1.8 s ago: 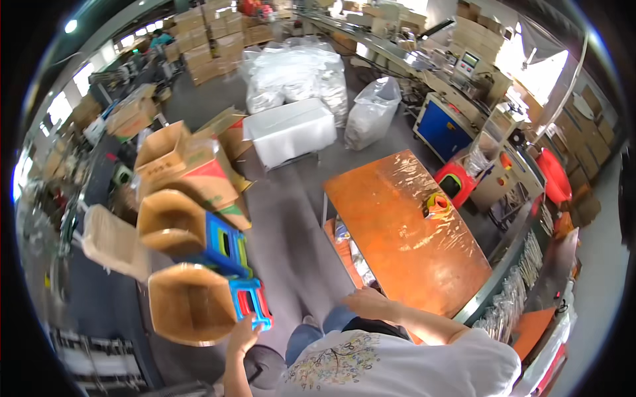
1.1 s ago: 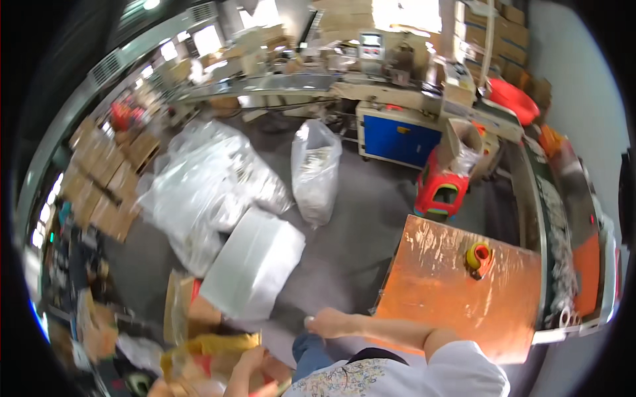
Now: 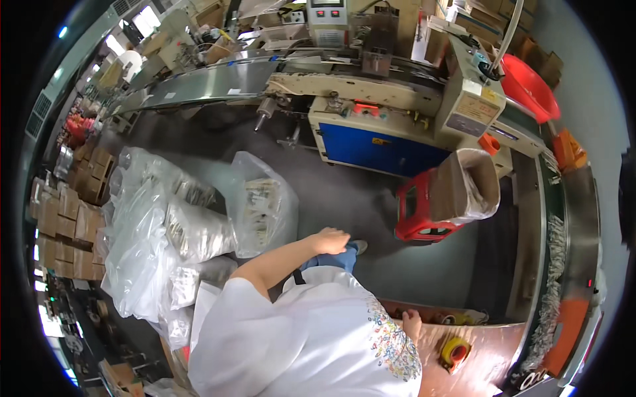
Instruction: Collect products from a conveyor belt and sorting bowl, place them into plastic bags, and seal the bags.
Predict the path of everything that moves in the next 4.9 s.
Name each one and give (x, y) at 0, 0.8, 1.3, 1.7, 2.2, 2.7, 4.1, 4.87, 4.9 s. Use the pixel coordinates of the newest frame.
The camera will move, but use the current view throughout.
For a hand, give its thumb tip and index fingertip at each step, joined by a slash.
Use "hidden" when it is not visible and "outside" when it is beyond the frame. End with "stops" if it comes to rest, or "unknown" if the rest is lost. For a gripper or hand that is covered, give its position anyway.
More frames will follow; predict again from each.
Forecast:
bundle of wrapped chopsticks: (555, 248) (555, 248) (555, 248) (550, 244) (559, 247) (562, 248) (470, 171) hidden hidden
left hand: (345, 252)/(343, 243) (496, 265)/(497, 257) (542, 217)/(541, 210) (543, 179)/(546, 169) (554, 253)/(548, 244) (564, 252)/(557, 248) (485, 185)/(483, 183) (544, 277)/(546, 268) (543, 280)/(546, 271)
right hand: (403, 312)/(408, 311) (499, 307)/(497, 309) (539, 281)/(535, 283) (550, 274)/(548, 285) (549, 257)/(543, 266) (560, 256)/(550, 255) (498, 147)/(497, 141) (547, 311)/(544, 320) (547, 310)/(543, 319)

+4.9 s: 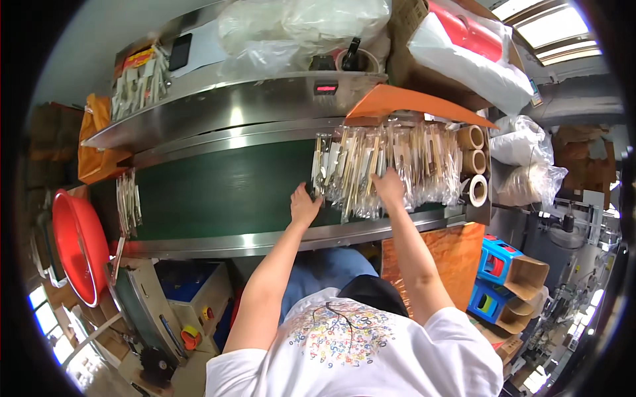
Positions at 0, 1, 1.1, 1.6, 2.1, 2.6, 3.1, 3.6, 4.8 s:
bundle of wrapped chopsticks: (348, 169) (302, 186) (315, 201) (306, 159) (283, 191) (293, 189) (260, 242) (233, 373) (260, 367)
left hand: (319, 198)/(301, 184) (303, 191)/(292, 190) (311, 206)/(299, 201) (302, 150)/(292, 147) (284, 193)/(271, 182) (290, 187)/(284, 178) (268, 257)/(243, 256) (238, 373)/(236, 365) (278, 364)/(276, 358)
right hand: (372, 176)/(386, 175) (309, 185)/(325, 177) (318, 199)/(324, 196) (325, 144)/(323, 150) (295, 172)/(291, 178) (313, 172)/(309, 178) (271, 214)/(272, 222) (239, 384)/(234, 372) (247, 360)/(255, 369)

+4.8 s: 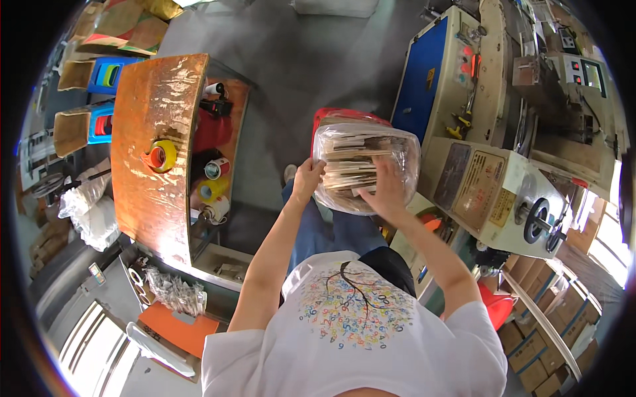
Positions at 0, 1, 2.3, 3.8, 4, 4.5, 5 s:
bundle of wrapped chopsticks: (356, 164) (347, 152) hidden hidden hidden hidden hidden
clear plastic bag: (365, 167) (355, 162) (277, 196) (122, 213) (134, 209) (129, 213) (119, 216)
orange tape dispenser with yellow tape: (160, 156) (160, 156) (160, 156) (71, 220) (99, 263) (89, 197) (141, 139)
left hand: (323, 161)/(323, 166) (362, 202)/(355, 189) (289, 206)/(275, 186) (132, 193)/(138, 187) (137, 182)/(144, 177) (142, 188)/(142, 182) (138, 206)/(140, 201)
right hand: (363, 191)/(366, 163) (371, 172)/(369, 164) (298, 191)/(289, 187) (74, 201)/(81, 195) (107, 243)/(111, 234) (90, 187)/(92, 176) (161, 138)/(160, 127)

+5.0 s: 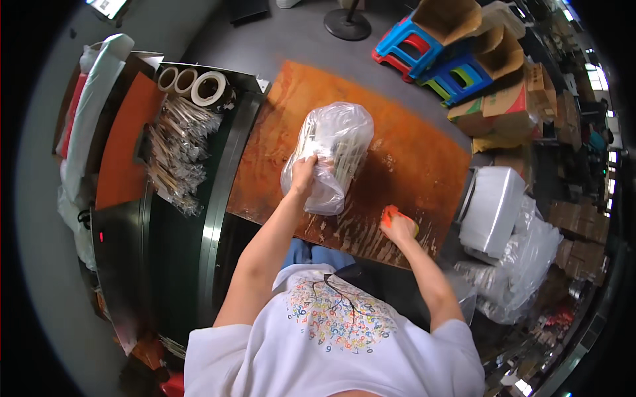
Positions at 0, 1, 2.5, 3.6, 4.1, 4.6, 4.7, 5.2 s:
clear plastic bag: (330, 156) (284, 152) stops
clear plastic bag: hidden hidden (190, 347) (329, 377) (333, 348) (311, 370) (311, 370) hidden
bundle of wrapped chopsticks: (177, 177) (177, 177) (177, 177) (177, 177) (177, 177) (177, 177) (177, 177) (181, 164)
left hand: (320, 154)/(326, 159) (158, 187)/(160, 182) (232, 370)/(237, 365) (352, 333)/(349, 330) (350, 305)/(351, 301) (328, 335)/(334, 336) (271, 316)/(276, 316) (181, 170)/(188, 183)
right hand: (385, 226)/(394, 221) (85, 125)/(82, 117) (167, 283)/(169, 280) (299, 329)/(301, 327) (314, 302)/(316, 299) (188, 224)/(187, 221) (162, 166)/(161, 158) (185, 149)/(194, 130)

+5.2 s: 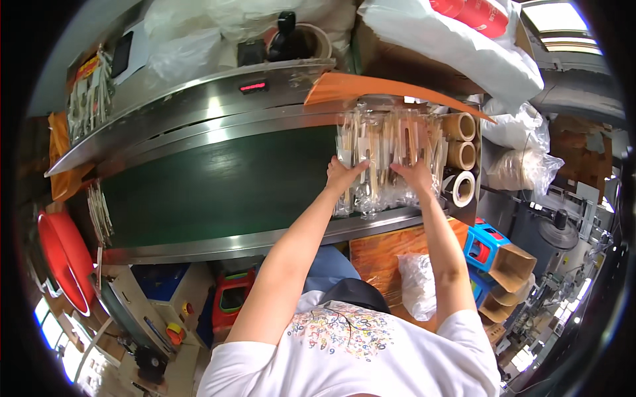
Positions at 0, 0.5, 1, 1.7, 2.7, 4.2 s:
bundle of wrapped chopsticks: (373, 162) (337, 166) (216, 187) (209, 187) stops
bundle of wrapped chopsticks: (425, 154) (425, 154) (425, 154) (404, 161) stops
wrapped chopstick packet: hidden hidden (284, 167) (286, 177) (69, 243) hidden
left hand: (367, 165)/(335, 158) (323, 176)/(312, 169) (194, 198)/(174, 195) (289, 201)/(288, 175) (76, 265)/(71, 262) (89, 208)/(83, 201)
right hand: (394, 167)/(409, 165) (333, 180)/(339, 168) (329, 155)/(333, 155) (393, 164)/(406, 164) (100, 125)/(101, 122) (60, 76)/(70, 65)

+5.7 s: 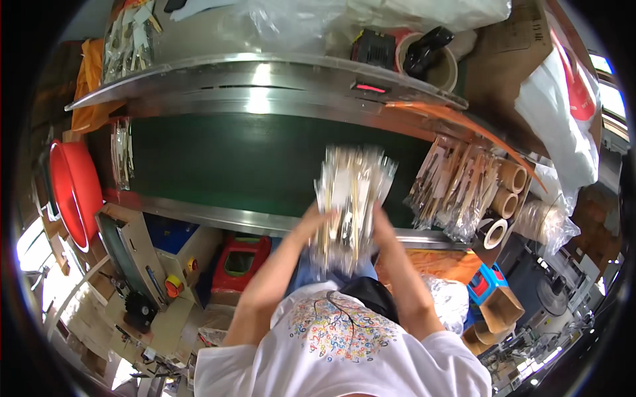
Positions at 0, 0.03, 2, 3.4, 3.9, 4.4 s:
bundle of wrapped chopsticks: (350, 208) (350, 193) hidden hidden hidden (215, 356)
bundle of wrapped chopsticks: (455, 187) (455, 187) (455, 187) (335, 150) (307, 227) (181, 322)
left hand: (337, 212)/(329, 191) (332, 193)/(327, 175) (200, 299)/(192, 299) (319, 136)/(305, 127) (320, 285)/(286, 227) (207, 334)/(189, 326)
right hand: (375, 198)/(363, 195) (382, 185)/(366, 181) (421, 213)/(424, 210) (373, 128)/(356, 129) (333, 285)/(318, 212) (195, 327)/(174, 299)

